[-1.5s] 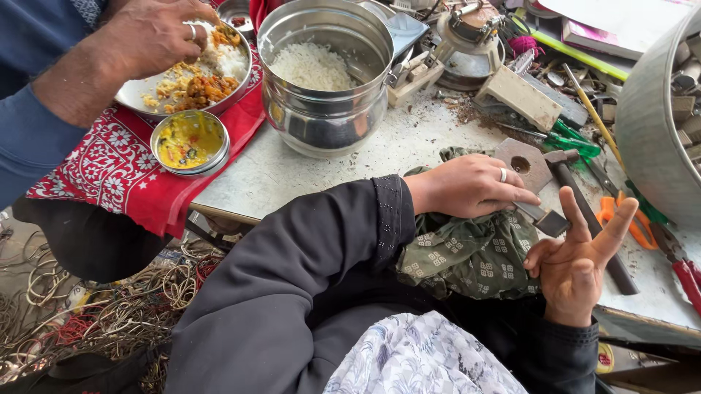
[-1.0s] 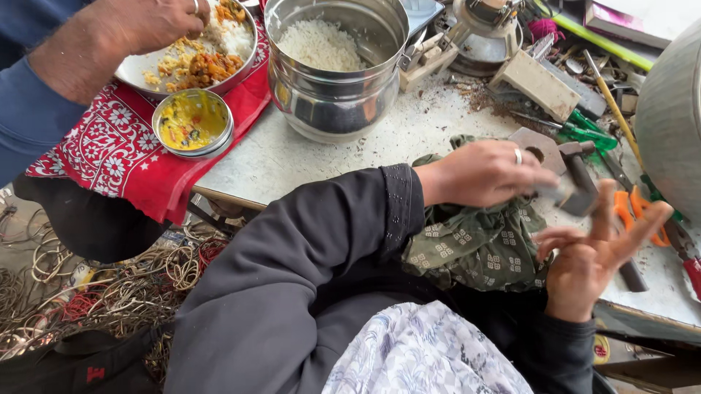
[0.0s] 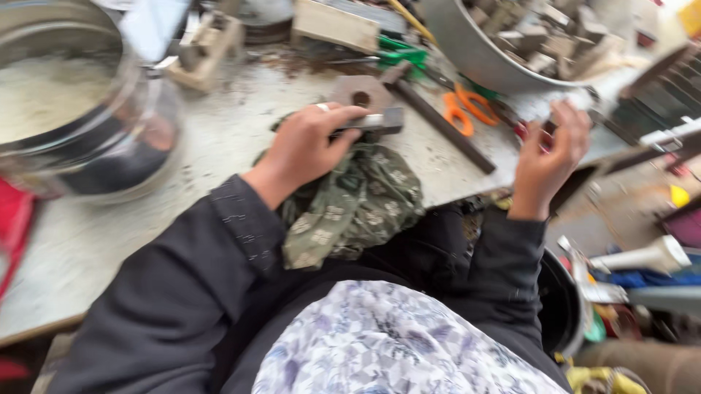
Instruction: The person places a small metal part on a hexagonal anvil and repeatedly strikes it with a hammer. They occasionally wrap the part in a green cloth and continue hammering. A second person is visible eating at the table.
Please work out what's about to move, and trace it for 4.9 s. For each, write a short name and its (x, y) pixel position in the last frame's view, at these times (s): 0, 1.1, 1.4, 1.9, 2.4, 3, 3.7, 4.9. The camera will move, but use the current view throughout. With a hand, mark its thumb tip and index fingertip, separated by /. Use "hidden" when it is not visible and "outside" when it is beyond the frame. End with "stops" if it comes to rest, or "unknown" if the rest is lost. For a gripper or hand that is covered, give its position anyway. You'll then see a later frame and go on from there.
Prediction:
metal bar with dark square cap: (376, 120) (374, 126) (362, 134) (365, 129) (366, 131) (369, 132) (369, 131) (369, 137)
handful of square metal caps: (570, 109) (486, 151) (423, 164) (425, 159) (421, 158) (430, 157) (431, 167) (434, 182)
left hand: (355, 133)/(364, 111) (354, 139)/(362, 117) (348, 145)/(356, 121) (348, 145)/(354, 118) (348, 146)/(356, 120) (350, 146)/(357, 120) stops
right hand: (533, 124)/(552, 106) (530, 143)/(483, 119) (460, 140)/(425, 153) (463, 147)/(427, 160) (464, 151)/(424, 139) (474, 149)/(422, 142) (473, 158)/(429, 149) (466, 157)/(444, 165)

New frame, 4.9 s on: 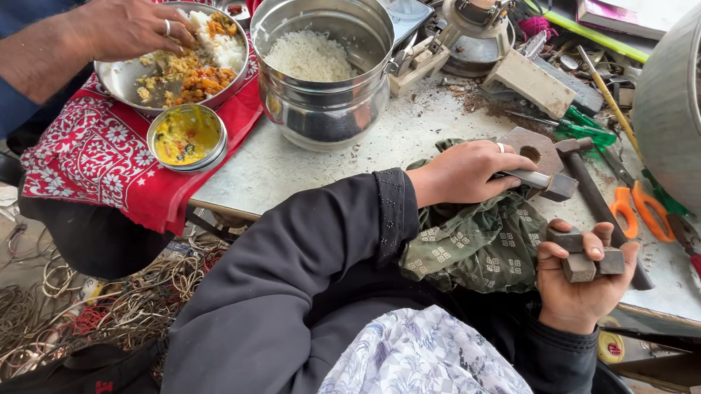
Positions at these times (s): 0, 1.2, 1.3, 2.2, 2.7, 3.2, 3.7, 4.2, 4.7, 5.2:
right hand: (637, 249)/(606, 244) (625, 253)/(606, 267) (625, 253)/(608, 265) (644, 252)/(603, 227) (645, 256)/(605, 231) (645, 252)/(604, 234) (626, 242)/(611, 218) (632, 253)/(611, 238) (656, 246)/(606, 217) (652, 251)/(610, 221)

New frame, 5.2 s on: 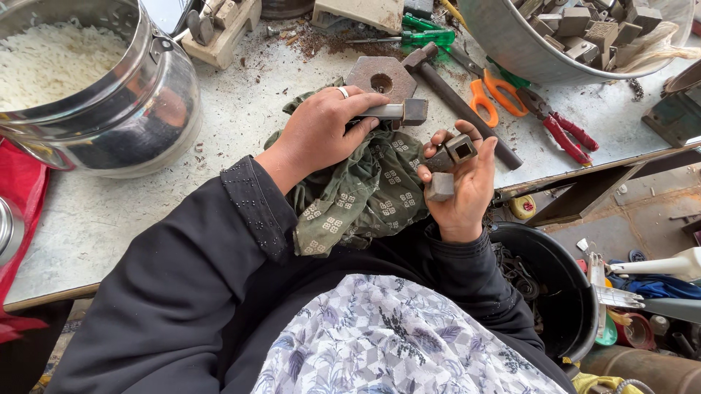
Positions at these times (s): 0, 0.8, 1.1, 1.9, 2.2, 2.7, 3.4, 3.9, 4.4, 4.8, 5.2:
metal bar with dark square cap: (395, 111) (387, 116) (393, 118) (390, 121) (390, 123) (395, 125) stops
handful of square metal caps: (449, 164) (442, 171) (446, 176) (447, 173) (449, 173) (449, 181) (454, 177) (454, 172) stops
left hand: (373, 121)/(385, 99) (367, 129)/(378, 104) (372, 132)/(381, 105) (370, 134)/(380, 110) (371, 136)/(381, 112) (377, 136)/(386, 113) stops
right hand: (500, 141)/(461, 126) (466, 140)/(452, 136) (469, 150)/(458, 129) (487, 149)/(458, 131) (491, 153)/(459, 135) (466, 154)/(464, 132) (487, 151)/(467, 139) (468, 150)/(464, 135) stops

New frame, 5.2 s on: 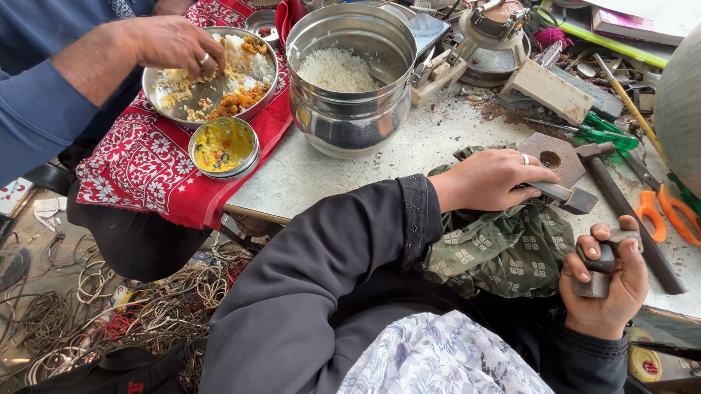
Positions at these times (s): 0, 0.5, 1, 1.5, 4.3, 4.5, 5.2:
right hand: (634, 246)/(626, 232) (631, 247)/(626, 232) (627, 239)/(629, 228) (623, 239)/(631, 232) outside outside outside

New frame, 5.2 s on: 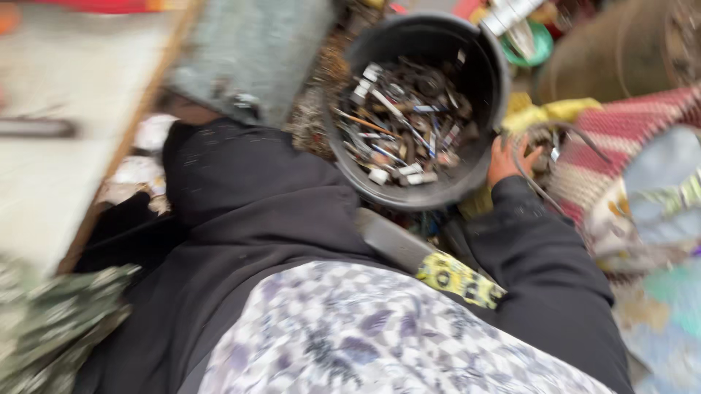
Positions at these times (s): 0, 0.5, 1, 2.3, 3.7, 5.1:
claw hammer with dark handle: outside outside outside outside hidden (99, 253)
right hand: (488, 167)/(493, 145) (321, 196)/(315, 176) outside outside outside (154, 298)/(133, 218)

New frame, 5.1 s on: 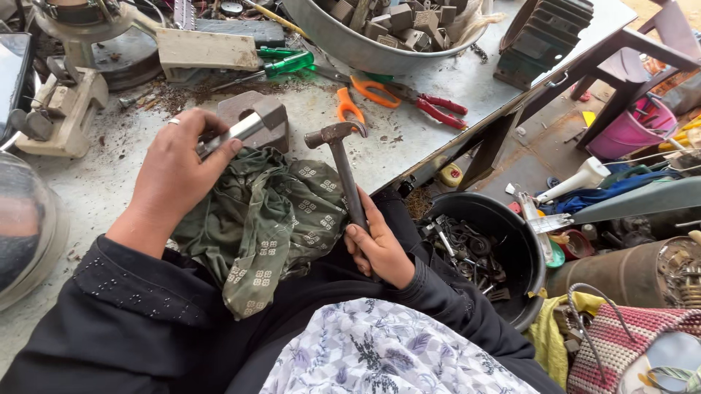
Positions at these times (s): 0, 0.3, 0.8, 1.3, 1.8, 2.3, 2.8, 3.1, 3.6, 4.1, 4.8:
claw hammer with dark handle: (350, 192) (345, 191) (392, 163) (387, 145) (350, 177) stops
right hand: (352, 230)/(356, 188) (346, 232)/(354, 185) (355, 197)/(359, 153) (361, 182)/(378, 135) (365, 216)/(358, 180) (362, 225)/(356, 190) stops

